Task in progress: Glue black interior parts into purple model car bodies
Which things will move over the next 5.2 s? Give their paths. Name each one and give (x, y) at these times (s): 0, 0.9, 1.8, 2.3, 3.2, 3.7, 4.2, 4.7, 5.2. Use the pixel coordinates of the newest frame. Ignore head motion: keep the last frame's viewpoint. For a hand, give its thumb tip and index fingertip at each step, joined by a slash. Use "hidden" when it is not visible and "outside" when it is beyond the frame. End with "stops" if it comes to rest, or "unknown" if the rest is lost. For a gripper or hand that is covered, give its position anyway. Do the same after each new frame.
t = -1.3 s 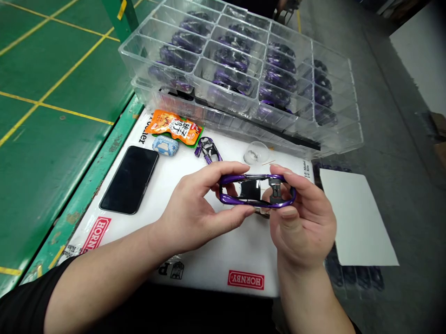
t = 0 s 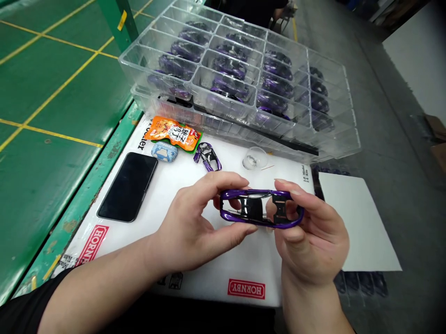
purple model car body: (261, 208) (264, 214) (264, 209) (270, 215) (272, 223) (266, 217) (259, 204) (257, 201) (256, 203)
left hand: (252, 232)/(248, 186) (258, 235)/(256, 197) (260, 238)/(250, 195) (264, 241)/(253, 202) (259, 250)/(259, 204) (261, 242)/(252, 202) (255, 230)/(250, 190) (258, 225)/(251, 192) (266, 228)/(253, 205)
right hand: (281, 228)/(294, 196) (286, 237)/(299, 201) (256, 229)/(268, 192) (258, 235)/(270, 199) (263, 255)/(269, 206) (261, 242)/(264, 201) (284, 215)/(278, 179) (288, 209)/(273, 178) (272, 197)/(260, 179)

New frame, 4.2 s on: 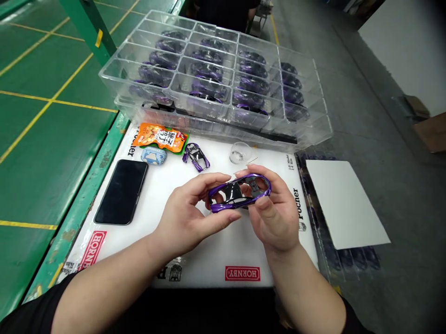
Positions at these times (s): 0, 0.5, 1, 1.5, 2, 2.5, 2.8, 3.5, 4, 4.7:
purple model car body: (239, 192) (237, 190) (237, 192) (238, 192) (234, 190) (237, 199) (239, 205) (240, 207) (240, 202) (217, 185)
left hand: (238, 216)/(231, 181) (240, 211)/(233, 183) (247, 212)/(237, 195) (243, 206)/(242, 197) (243, 211)/(239, 190) (244, 215)/(245, 210) (246, 222)/(251, 219) (246, 226)/(250, 219) (250, 225)/(247, 204) (227, 198)/(214, 174)
right hand: (258, 198)/(253, 168) (260, 192)/(249, 168) (249, 184)/(240, 171) (242, 193)/(242, 166) (244, 189)/(244, 165) (246, 191)/(246, 166) (248, 196)/(245, 177) (247, 200)/(247, 178) (248, 197)/(246, 174) (228, 196)/(228, 196)

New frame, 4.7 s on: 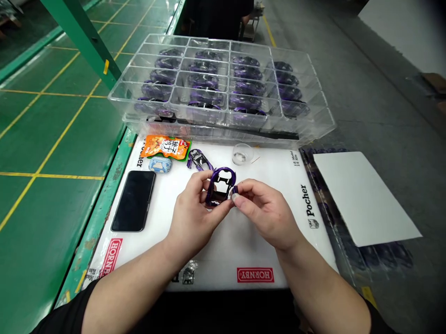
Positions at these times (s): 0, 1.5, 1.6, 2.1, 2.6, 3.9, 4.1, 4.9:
purple model car body: (221, 187) (224, 189) (224, 189) (225, 188) (236, 194) (228, 193) stops
left hand: (232, 200)/(217, 178) (234, 199)/(220, 179) (234, 199)/(220, 179) (238, 202)/(222, 179) (250, 214)/(243, 185) (249, 214)/(244, 187) (248, 208)/(244, 190) (249, 214)/(244, 184)
right hand: (232, 197)/(232, 198) (232, 196)/(239, 201) (232, 196)/(239, 201) (237, 190)/(237, 196) (243, 187)/(239, 177) (235, 191)/(235, 187) (240, 187)/(241, 179) (236, 196)/(234, 173)

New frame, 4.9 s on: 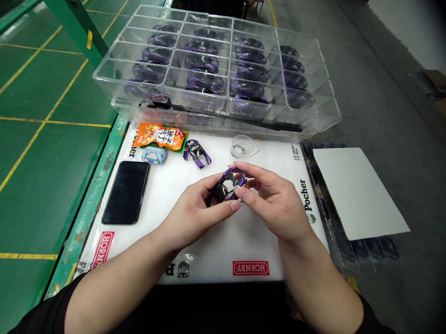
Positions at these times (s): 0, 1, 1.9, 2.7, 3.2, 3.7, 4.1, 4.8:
purple model car body: (226, 186) (228, 188) (229, 179) (226, 186) (221, 178) (260, 145) outside (367, 225)
left hand: (248, 208)/(243, 177) (246, 210)/(242, 181) (233, 198)/(220, 163) (216, 203)/(218, 169) (214, 189)/(217, 170) (211, 174)/(205, 140) (219, 185)/(216, 170) (223, 191)/(216, 173)
right hand: (234, 190)/(233, 165) (235, 191)/(236, 170) (246, 188)/(254, 166) (243, 201)/(259, 170) (249, 174)/(244, 179) (293, 161)/(278, 163) outside unknown

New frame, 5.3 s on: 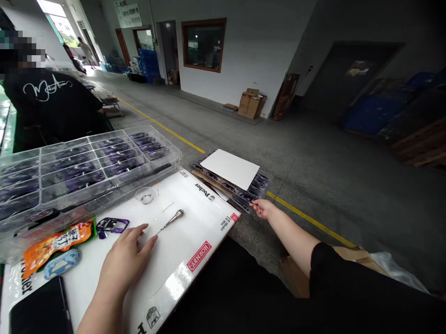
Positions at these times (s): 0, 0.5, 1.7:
left hand: (154, 234)/(146, 227) (151, 235)/(151, 235) (150, 234)/(152, 236)
right hand: (251, 194)/(252, 197) (207, 173)/(209, 173) (145, 156)/(149, 151)

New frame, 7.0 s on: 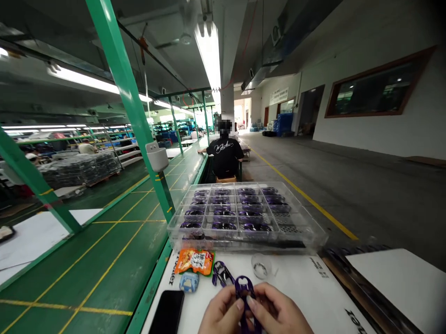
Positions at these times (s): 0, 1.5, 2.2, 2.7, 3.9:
left hand: (246, 298)/(252, 298) (246, 306)/(246, 289) (248, 312)/(245, 289) (241, 304)/(243, 287) (241, 300)/(243, 286)
right hand: (245, 296)/(245, 299) (252, 301)/(248, 292) stops

